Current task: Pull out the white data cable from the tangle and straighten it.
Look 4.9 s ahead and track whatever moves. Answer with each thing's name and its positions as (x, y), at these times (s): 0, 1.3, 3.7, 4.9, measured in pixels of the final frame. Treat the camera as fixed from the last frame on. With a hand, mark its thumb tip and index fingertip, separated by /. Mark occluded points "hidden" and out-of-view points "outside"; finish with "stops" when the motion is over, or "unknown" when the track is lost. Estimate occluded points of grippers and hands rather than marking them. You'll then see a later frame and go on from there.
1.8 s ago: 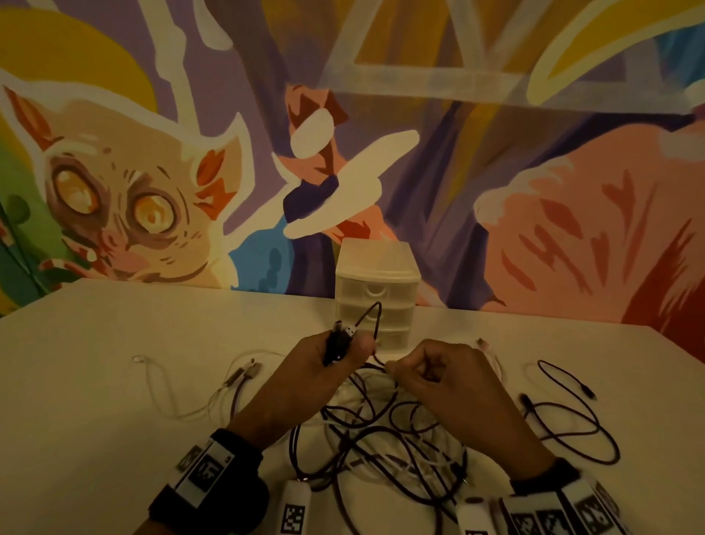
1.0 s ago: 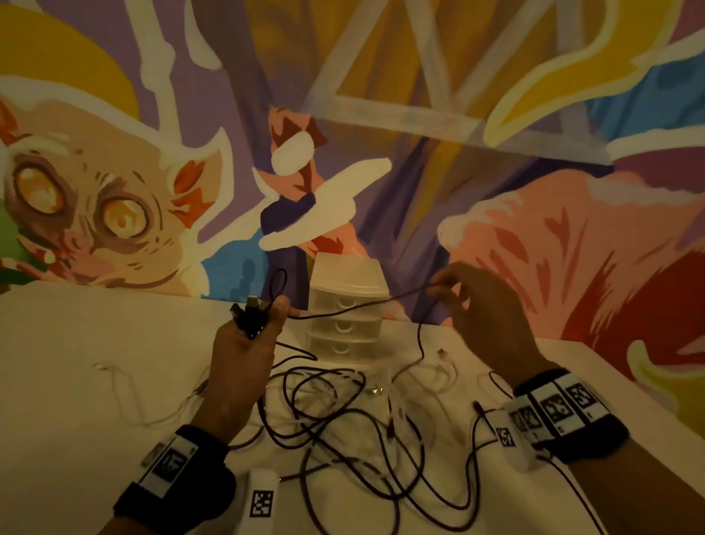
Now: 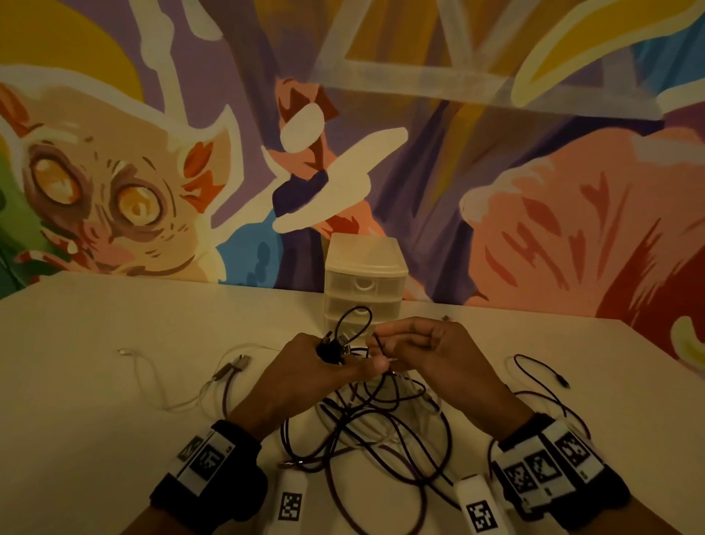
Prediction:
bunch of black cables: (361, 417) (348, 406) (390, 471) (338, 449)
left hand: (379, 360)/(337, 383) (291, 287)/(305, 303) (297, 311)/(304, 354) (277, 327)/(282, 365)
right hand: (395, 344)/(380, 331) (588, 337)/(582, 338) (515, 423)/(528, 424) (366, 313)/(365, 316)

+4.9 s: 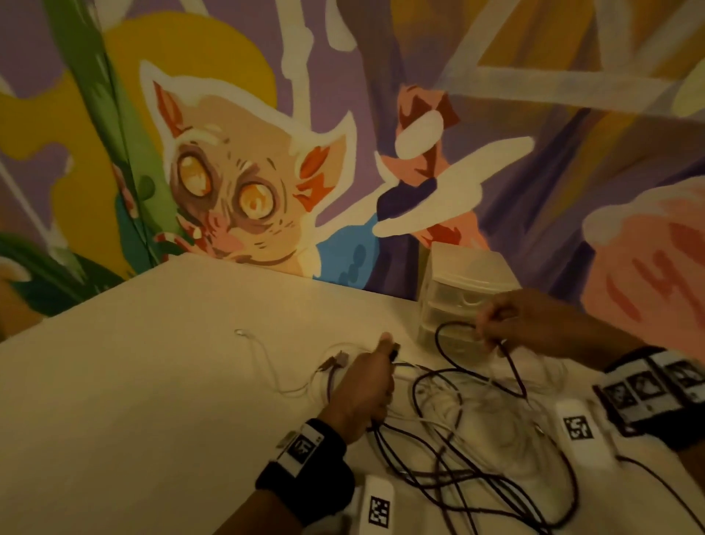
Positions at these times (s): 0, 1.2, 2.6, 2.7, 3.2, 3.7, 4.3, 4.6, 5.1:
bunch of black cables: (446, 469) (464, 472) (488, 473) (488, 474) (474, 443) (476, 446) (474, 439) (479, 430) (478, 427)
tangle of thin white cables: (501, 425) (501, 425) (501, 425) (501, 425) (501, 425) (501, 425) (501, 425) (599, 423) (620, 443)
left hand: (386, 332)/(391, 371) (384, 328)/(397, 367) (459, 333)/(461, 361) (463, 340)/(460, 365) (389, 305)/(390, 319) (408, 298)/(407, 322) (424, 300)/(430, 322) (405, 288)/(415, 307) (387, 284)/(393, 304)
right hand: (481, 331)/(480, 334) (483, 420)/(493, 407) (466, 402)/(494, 402) (465, 401)/(494, 402) (556, 391)/(548, 412) (584, 352)/(554, 365) (520, 390)/(510, 413) (573, 311)/(570, 324) (573, 304)/(566, 335)

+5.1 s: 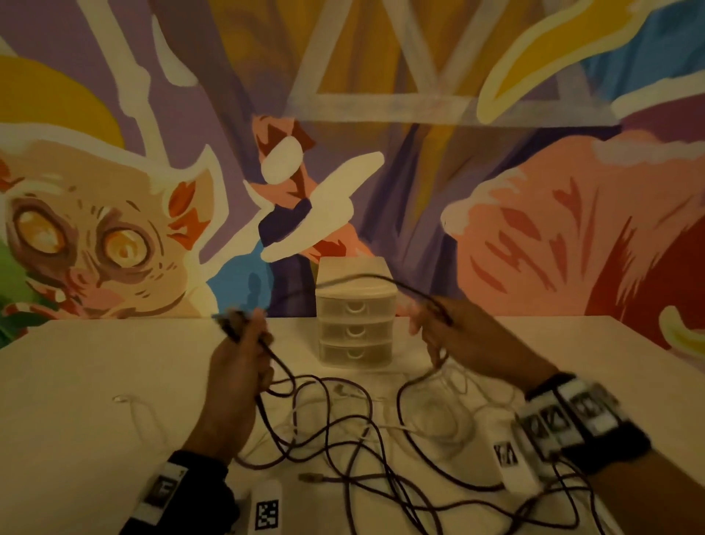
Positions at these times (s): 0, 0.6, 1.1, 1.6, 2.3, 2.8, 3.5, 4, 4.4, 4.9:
bunch of black cables: (358, 430) (353, 453) (357, 444) (342, 438) (389, 481) (369, 454) (380, 329) (394, 320) (482, 300) (437, 496)
tangle of thin white cables: (441, 414) (499, 457) stops
left hand: (256, 313)/(265, 332) (351, 358)/(354, 382) (238, 319)/(244, 335) (313, 336)/(321, 349) (271, 310)/(288, 343) (326, 268)/(311, 298) (244, 217)/(236, 239) (204, 184)/(195, 217) (323, 281)/(314, 303) (277, 323)/(322, 368)
right hand: (418, 296)/(421, 324) (362, 410)/(388, 450) (404, 372)/(418, 397) (411, 358)/(396, 361) (607, 335)/(602, 324) (316, 436)/(317, 391) (418, 353)/(440, 372) (502, 350)/(502, 372) (595, 263)/(603, 269) (417, 458)/(432, 438)

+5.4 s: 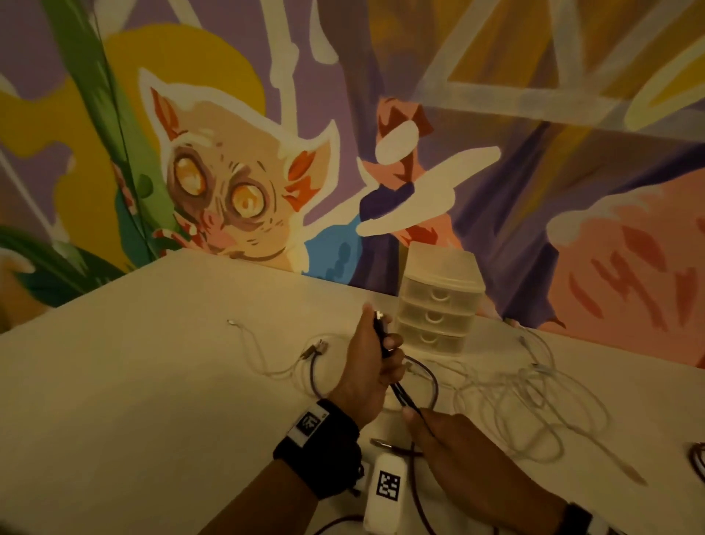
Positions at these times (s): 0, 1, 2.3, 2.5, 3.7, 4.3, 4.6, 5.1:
bunch of black cables: (408, 403) (470, 479) (445, 475) (445, 476) (433, 462) (429, 451) (428, 452) (437, 467)
white data cable: (424, 375) (441, 380) (446, 358) (455, 352) (478, 334) (470, 406) (432, 394) (437, 407)
purple cable: (413, 452) (413, 452) (437, 373) (453, 381) (508, 345) (467, 411) stops
tangle of thin white cables: (529, 403) (529, 403) (529, 376) (532, 387) (562, 384) stops
left hand: (367, 300)/(390, 327) (377, 336)/(391, 343) (380, 341)/(390, 358) (379, 339)/(390, 358) (380, 322)/(394, 347) (367, 308)/(396, 335) (385, 336)/(394, 334) (408, 352)/(405, 350)
right hand: (403, 410)/(418, 448) (478, 355)/(476, 362) (475, 332)/(468, 325) (502, 330)/(495, 324) (554, 212)/(551, 205) (441, 367)/(444, 361) (426, 385)/(424, 373) (430, 391)/(445, 391)

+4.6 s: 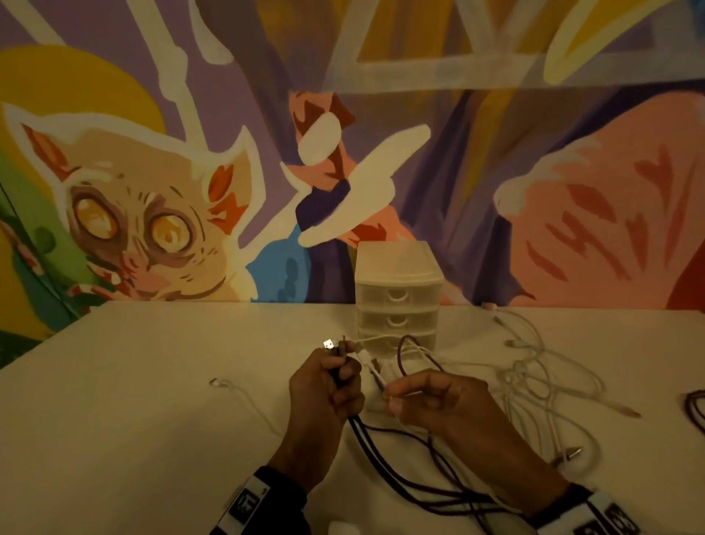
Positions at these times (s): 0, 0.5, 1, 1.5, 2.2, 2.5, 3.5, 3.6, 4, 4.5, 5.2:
bunch of black cables: (413, 491) (426, 510) (432, 512) (445, 493) (436, 440) (410, 423) (415, 425) (416, 423) (429, 433) (420, 427) (424, 434)
white data cable: (402, 419) (410, 434) (398, 431) (417, 390) (445, 278) (452, 302) (411, 280) (406, 300) (402, 363) (404, 337) (399, 355)
left hand: (339, 358)/(351, 353) (368, 372)/(365, 371) (377, 361)/(378, 368) (338, 340)/(354, 341) (259, 292)/(281, 304) (250, 280)/(263, 298) (305, 304)/(316, 318) (342, 317)/(352, 331) (387, 342)/(404, 354) (297, 298)/(315, 317) (400, 366)/(406, 371)
right hand: (395, 408)/(391, 393) (401, 413)/(418, 410) (396, 418)/(417, 408) (429, 409)/(423, 395) (478, 280)/(496, 287) (497, 289)/(493, 311) (466, 335)/(454, 345) (445, 350)/(433, 361) (419, 374)/(413, 389) (467, 354)/(467, 367) (423, 384)/(420, 398)

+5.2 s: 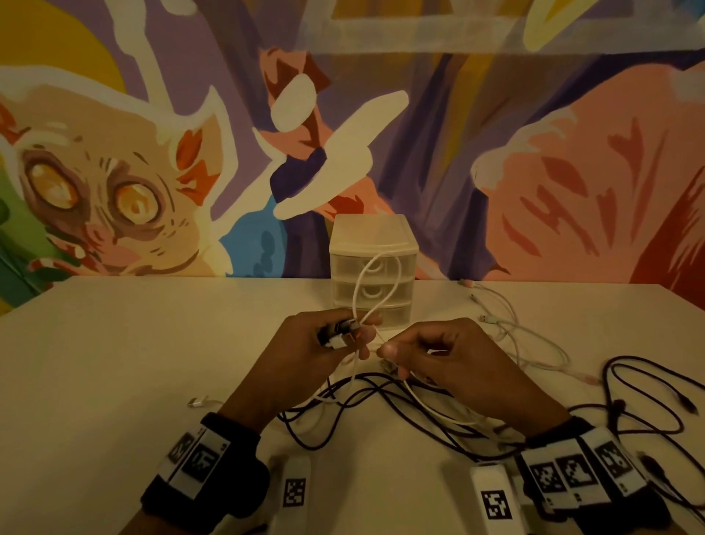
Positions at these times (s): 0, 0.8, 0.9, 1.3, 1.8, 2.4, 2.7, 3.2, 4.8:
bunch of black cables: (391, 395) (388, 391) (392, 389) (400, 398) (370, 384) (405, 418) (367, 411) (311, 311) hidden
white data cable: (369, 320) (374, 299) (379, 298) (387, 372) (398, 379) (420, 414) (401, 433) (330, 306) hidden
left hand: (370, 331)/(375, 336) (329, 288)/(329, 312) (336, 289)/(339, 313) (285, 256)/(312, 274) (242, 207)/(264, 249) (168, 188)/(202, 227) (223, 195)/(250, 235) (176, 176)/(198, 219) unknown
right hand: (391, 346)/(388, 360) (407, 321)/(403, 297) (381, 323)/(371, 303) (599, 333)/(575, 303) (389, 329)/(389, 337) (648, 343)/(649, 325) (328, 391)/(335, 288) (316, 326)/(329, 348) unknown

